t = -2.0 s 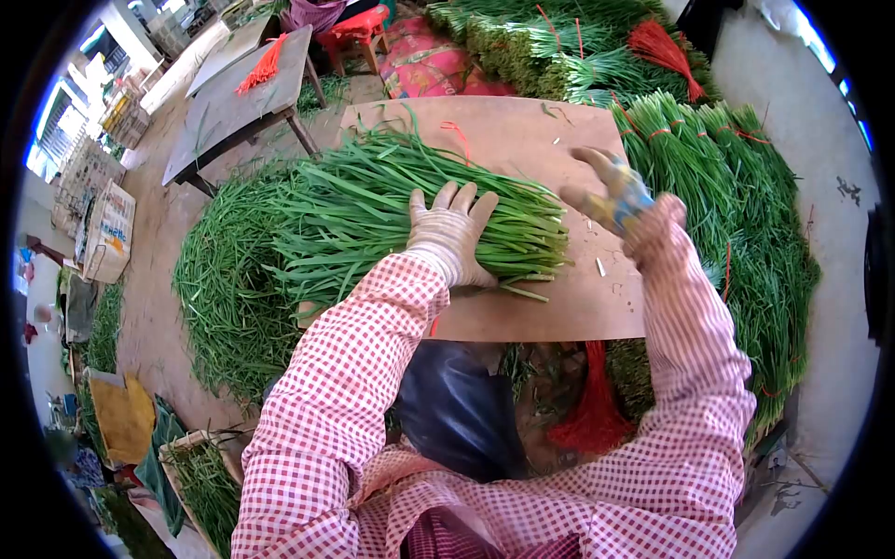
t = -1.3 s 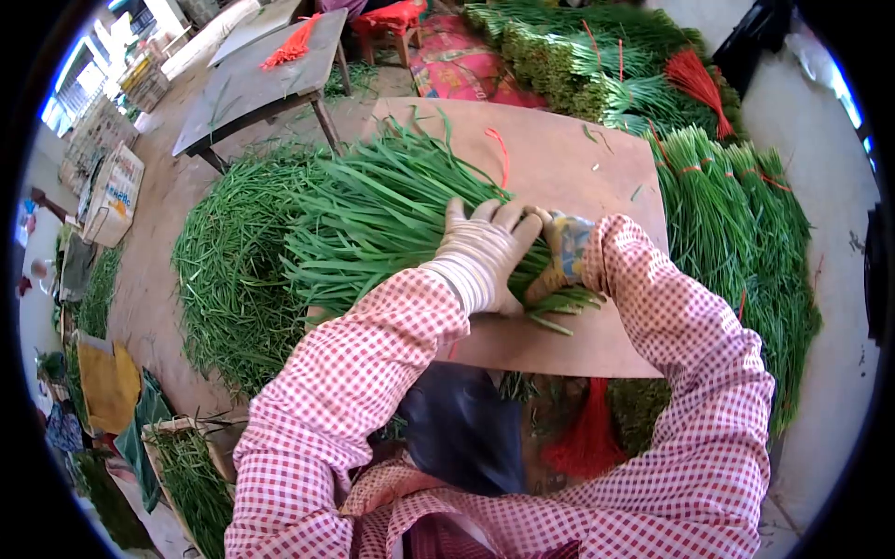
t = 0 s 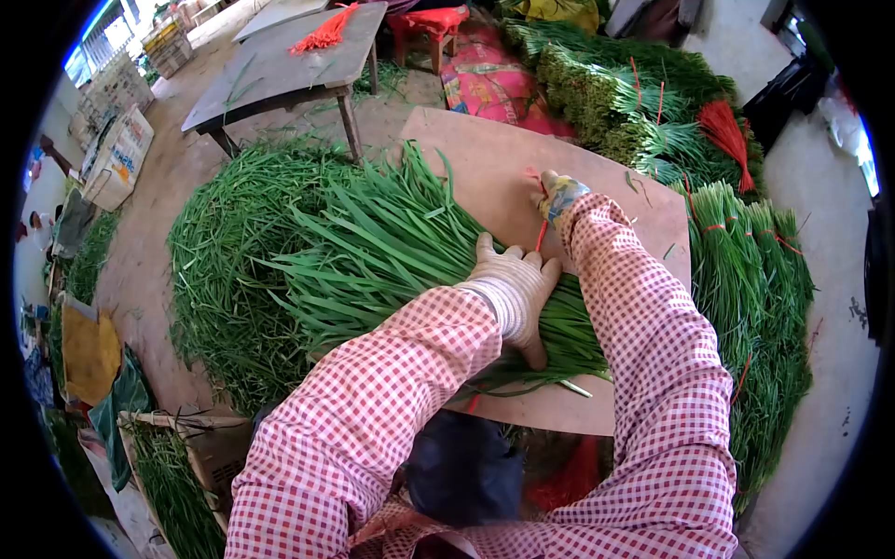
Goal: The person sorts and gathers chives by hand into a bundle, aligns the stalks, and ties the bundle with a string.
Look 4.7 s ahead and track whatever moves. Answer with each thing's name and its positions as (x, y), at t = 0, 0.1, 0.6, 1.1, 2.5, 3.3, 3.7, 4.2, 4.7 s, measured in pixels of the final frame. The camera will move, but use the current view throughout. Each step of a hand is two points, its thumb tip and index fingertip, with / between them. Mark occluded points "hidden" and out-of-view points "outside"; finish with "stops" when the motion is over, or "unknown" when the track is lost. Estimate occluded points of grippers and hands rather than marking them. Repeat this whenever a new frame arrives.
bundle of green chives: (441, 279) (443, 274) (453, 290) (470, 292) (472, 297) (469, 295) stops
red tying string: (541, 235) (549, 238) (560, 295) (560, 319) (560, 325) stops
right hand: (530, 198)/(547, 190) (544, 197)/(549, 198) (557, 304)/(559, 288) (592, 256)/(596, 248) (603, 427)/(603, 405) (592, 360)/(600, 353) (581, 351)/(592, 338) (619, 403)/(632, 397) (809, 436)/(803, 431)

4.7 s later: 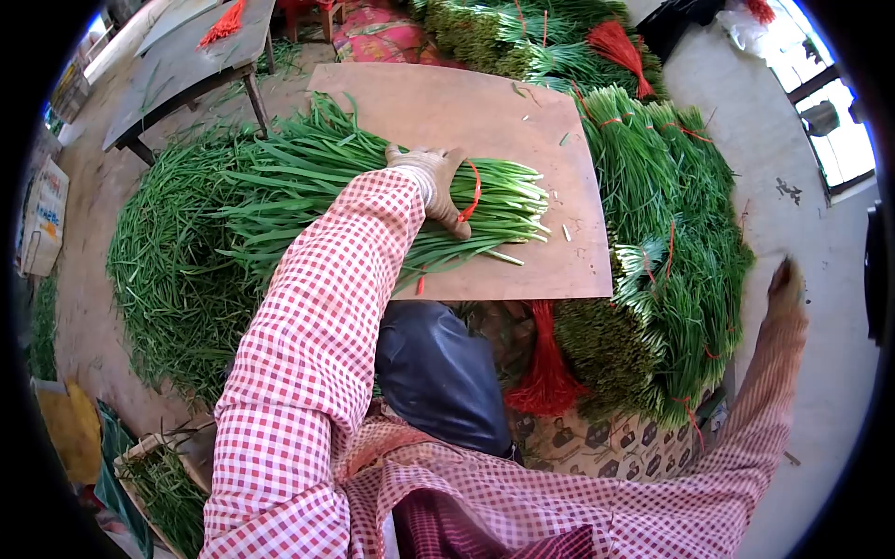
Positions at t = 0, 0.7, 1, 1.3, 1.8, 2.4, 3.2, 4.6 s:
bundle of green chives: (386, 196) (391, 197) (391, 196) (392, 197) (390, 199) (390, 213) (398, 215) (380, 210)
red tying string: (475, 193) (478, 194) (477, 194) (477, 195) (479, 192) (489, 211) stops
left hand: (461, 235)/(457, 157) (463, 234)/(455, 164) (464, 231)/(458, 161) (465, 232)/(458, 160) (465, 233)/(459, 159) (469, 250)/(467, 174) (469, 252)/(467, 173) (471, 248)/(459, 177)
right hand: (756, 271)/(749, 270) (457, 275)/(443, 255) (435, 285)/(419, 275) (426, 282)/(421, 275) (470, 328)/(465, 313) (460, 307)/(431, 276) (440, 299)/(434, 288) (483, 172)/(483, 169)

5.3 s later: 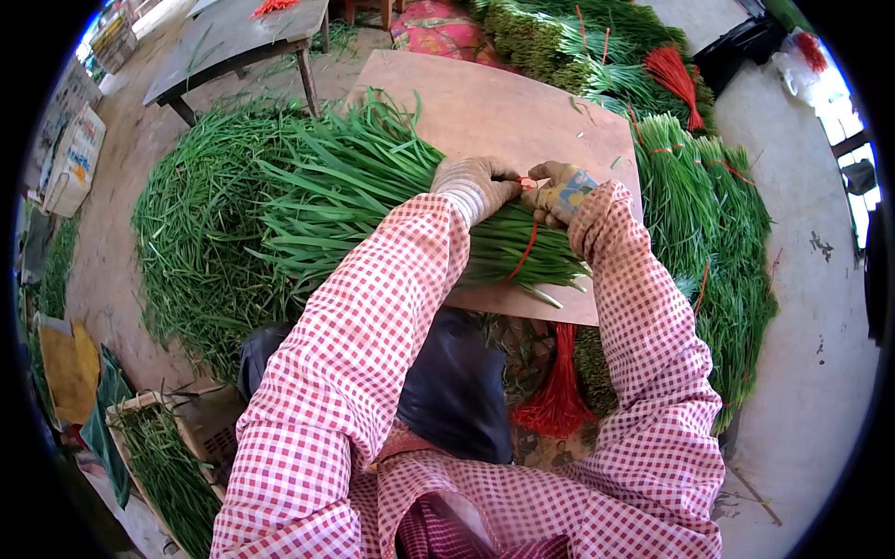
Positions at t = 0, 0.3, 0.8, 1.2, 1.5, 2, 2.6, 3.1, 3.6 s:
bundle of green chives: (424, 207) (418, 209) (423, 209) (417, 210) (416, 212) (413, 209) (425, 222) (438, 222) (441, 211)
red tying string: (533, 229) (532, 228) (531, 247) (528, 245) (528, 247) (527, 228) (513, 274) (527, 243) (533, 227)
left hand: (516, 191)/(510, 180) (516, 198)/(511, 185) (541, 238)/(519, 194) (535, 238)/(514, 199) (532, 236)/(512, 196) (514, 283)/(518, 183) (501, 280)/(516, 187) (502, 283)/(517, 191) (472, 272)/(496, 196)
right hand: (519, 199)/(529, 179) (519, 189)/(525, 184) (520, 193)/(523, 189) (523, 207)/(522, 198) (524, 200)/(524, 196) (535, 167)/(532, 174) (519, 321)/(520, 324) (615, 248)/(600, 246) (509, 256)/(531, 169)

